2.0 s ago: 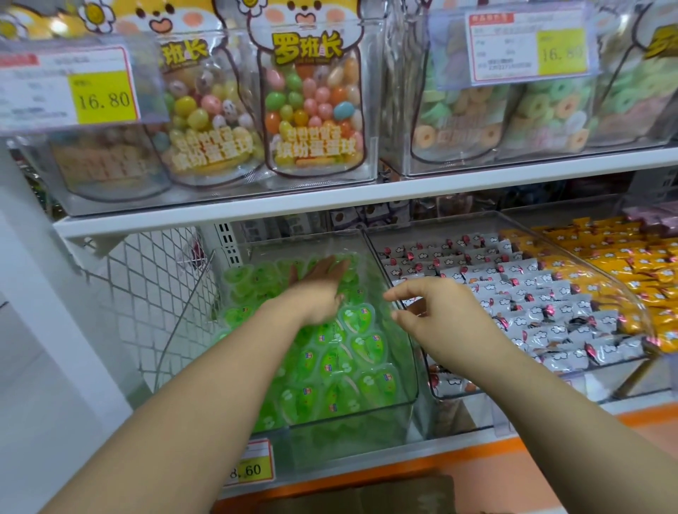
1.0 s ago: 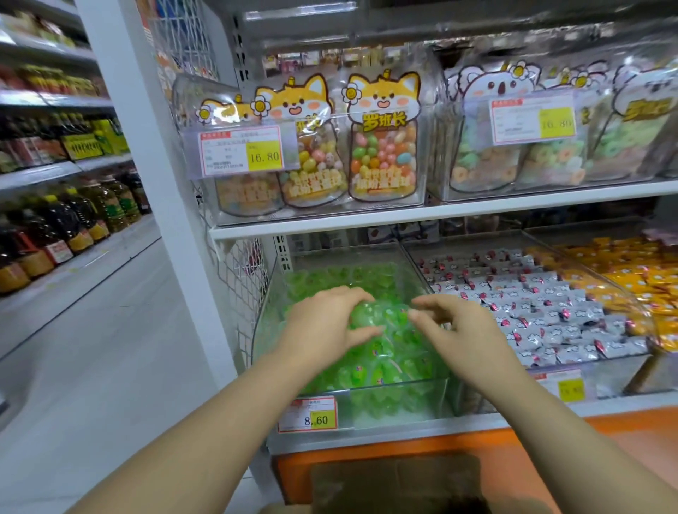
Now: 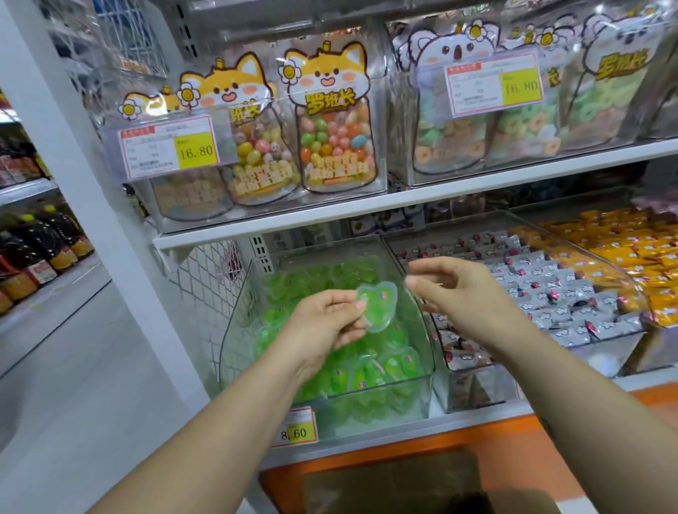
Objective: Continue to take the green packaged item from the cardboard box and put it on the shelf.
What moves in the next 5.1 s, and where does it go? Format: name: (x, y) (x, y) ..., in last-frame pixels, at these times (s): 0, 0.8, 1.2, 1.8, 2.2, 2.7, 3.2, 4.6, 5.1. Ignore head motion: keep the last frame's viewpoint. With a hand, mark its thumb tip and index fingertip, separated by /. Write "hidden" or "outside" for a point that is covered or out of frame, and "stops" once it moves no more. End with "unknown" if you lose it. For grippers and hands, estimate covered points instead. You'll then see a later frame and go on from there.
green heart-shaped jelly cup: (377, 305) (367, 280) (342, 285) hidden hidden hidden hidden hidden hidden
green heart-shaped jelly cup: hidden hidden hidden (286, 362) (338, 291) (345, 289) (345, 289) hidden hidden
green heart-shaped jelly cup: hidden hidden hidden hidden hidden hidden hidden (313, 319) (338, 315)
left hand: (363, 304)/(362, 298) (361, 283)/(362, 280) (320, 285)/(321, 272) (280, 356)/(286, 355) (318, 298)/(321, 299) (334, 297)/(330, 298) (337, 297)/(334, 294) (319, 323)/(318, 308) (330, 317)/(327, 308)
right hand: (404, 281)/(402, 268) (411, 307)/(405, 284) (401, 303)/(397, 282) (387, 315)/(380, 296) (395, 307)/(389, 290) (397, 318)/(390, 298) (397, 315)/(388, 296) (333, 349)/(322, 303) (329, 327)/(336, 313)

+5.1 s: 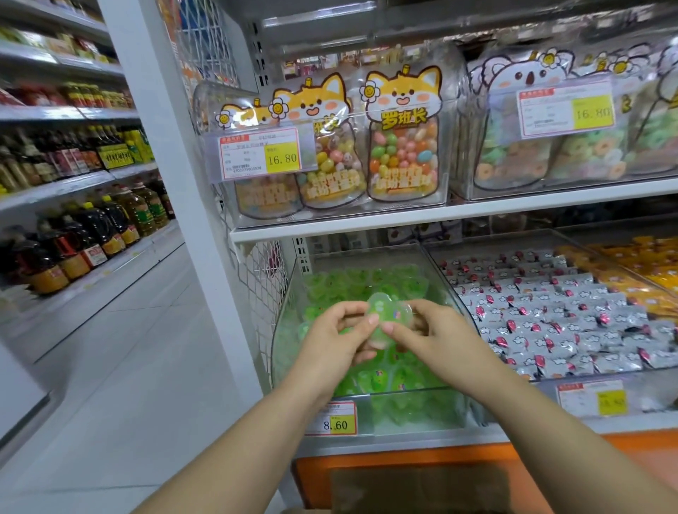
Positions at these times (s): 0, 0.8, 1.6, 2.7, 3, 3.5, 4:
green heart-shaped jelly cup: (386, 317) (360, 300) hidden hidden hidden hidden hidden
left hand: (377, 318)/(375, 310) (360, 306)/(354, 305) (369, 287)/(357, 269) (395, 289)/(387, 270) (394, 289)/(384, 267) (328, 315)/(341, 283) (283, 364)/(303, 335)
right hand: (378, 327)/(383, 315) (434, 316)/(432, 298) (430, 317)/(427, 300) (426, 318)/(424, 299) (426, 317)/(424, 298) (396, 325)/(393, 309) (295, 371)/(294, 357)

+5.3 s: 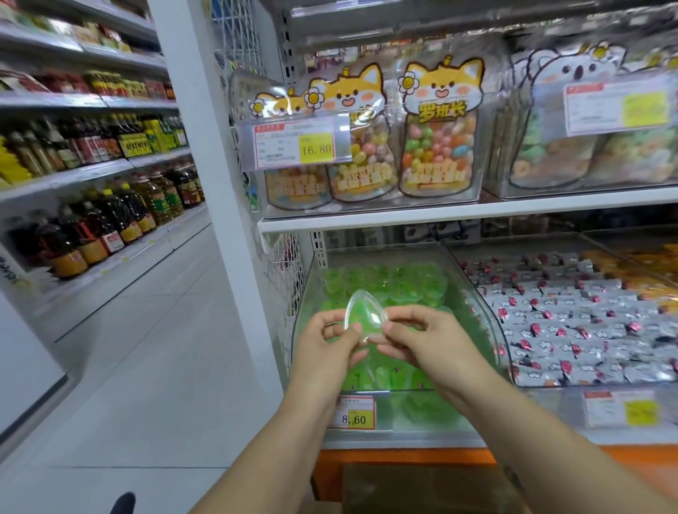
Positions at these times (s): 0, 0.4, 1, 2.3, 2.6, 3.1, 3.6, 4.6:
green heart-shaped jelly cup: (366, 315) (355, 298) (347, 294) hidden hidden hidden hidden hidden
left hand: (357, 323)/(352, 313) (341, 304)/(336, 294) (356, 298)/(345, 283) (352, 318)/(355, 276) (349, 317)/(355, 276) (370, 335)/(387, 317) outside outside
right hand: (379, 323)/(378, 316) (394, 321)/(381, 291) (402, 320)/(383, 283) (398, 322)/(382, 282) (394, 321)/(384, 282) (418, 362)/(405, 351) outside outside

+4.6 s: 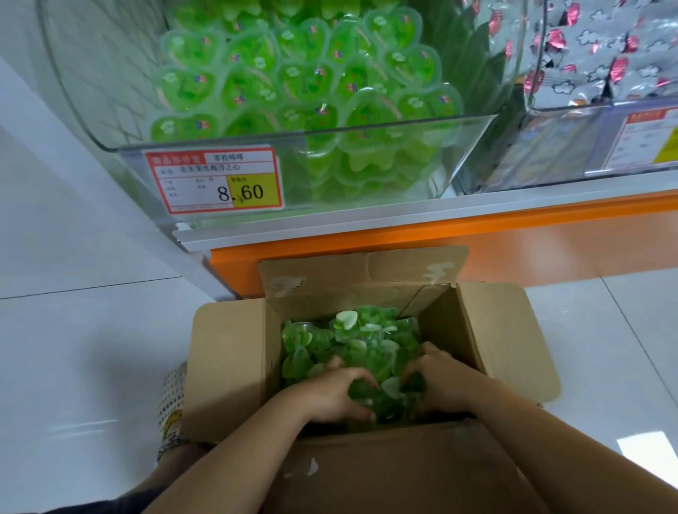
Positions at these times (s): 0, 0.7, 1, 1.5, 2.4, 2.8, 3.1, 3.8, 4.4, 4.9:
handful of green jelly cups: (360, 390) (358, 392) (354, 363) (288, 266) (429, 28) hidden hidden hidden hidden hidden
handful of green jelly cups: (405, 386) (413, 396) (413, 376) (583, 274) outside outside (338, 74) hidden hidden hidden
left hand: (378, 416)/(380, 386) (374, 413)/(376, 393) (377, 381)/(378, 360) (405, 295)/(392, 197) (457, 93)/outside (256, 51)/outside (248, 98)/(277, 31) unknown
right hand: (406, 408)/(394, 376) (396, 435)/(402, 405) (391, 405)/(400, 372) (500, 364)/(564, 227) (521, 42)/outside (357, 47)/outside (294, 131)/(316, 47) outside outside outside

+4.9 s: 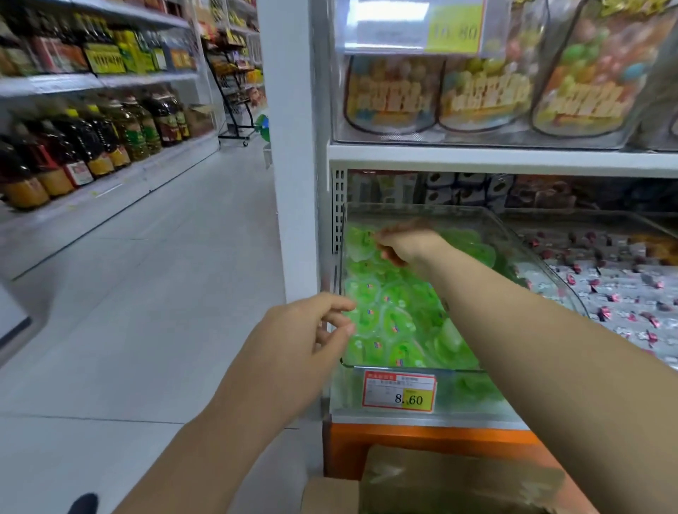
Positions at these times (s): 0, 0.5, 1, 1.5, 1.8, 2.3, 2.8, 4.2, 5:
green heart-shaped jelly cup: hidden hidden hidden (459, 337) (447, 297) (391, 308) (373, 275) (363, 273) (363, 273)
left hand: (350, 319)/(362, 302) (349, 325)/(364, 307) (348, 324)/(362, 306) (355, 322)/(367, 305) (372, 329)/(385, 289) (375, 317)/(366, 322) (350, 325)/(360, 322) (354, 318)/(365, 311) (431, 323)/(449, 303)
right hand: (372, 237)/(377, 245) (369, 278)/(347, 248) (378, 282)/(352, 241) (449, 353)/(424, 317) (432, 307)/(416, 282) (423, 292)/(422, 300) (395, 274)/(394, 275) (474, 297)/(452, 284) (513, 306)/(512, 285)

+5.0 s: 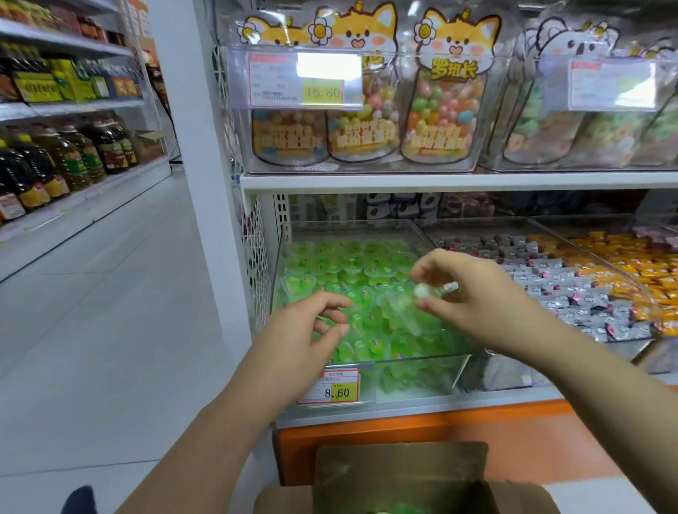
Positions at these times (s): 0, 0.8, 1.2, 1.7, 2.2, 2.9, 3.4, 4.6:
green heart-shaped jelly cup: (415, 301) (332, 339) (339, 286) (329, 293) stops
green heart-shaped jelly cup: hidden hidden hidden hidden hidden hidden (394, 306) (361, 288)
left hand: (346, 322)/(358, 303) (324, 315)/(342, 303) (275, 320)/(289, 309) (271, 323)/(286, 311) (275, 326)/(291, 313) (286, 327)/(303, 317) (313, 316)/(328, 307) (335, 308)/(347, 293)
right hand: (412, 300)/(407, 283) (349, 324)/(342, 320) (353, 283)/(354, 281) (337, 295)/(338, 290) (345, 289)/(334, 270) (382, 282)/(366, 263) (378, 320)/(372, 280) (372, 296)/(372, 280)

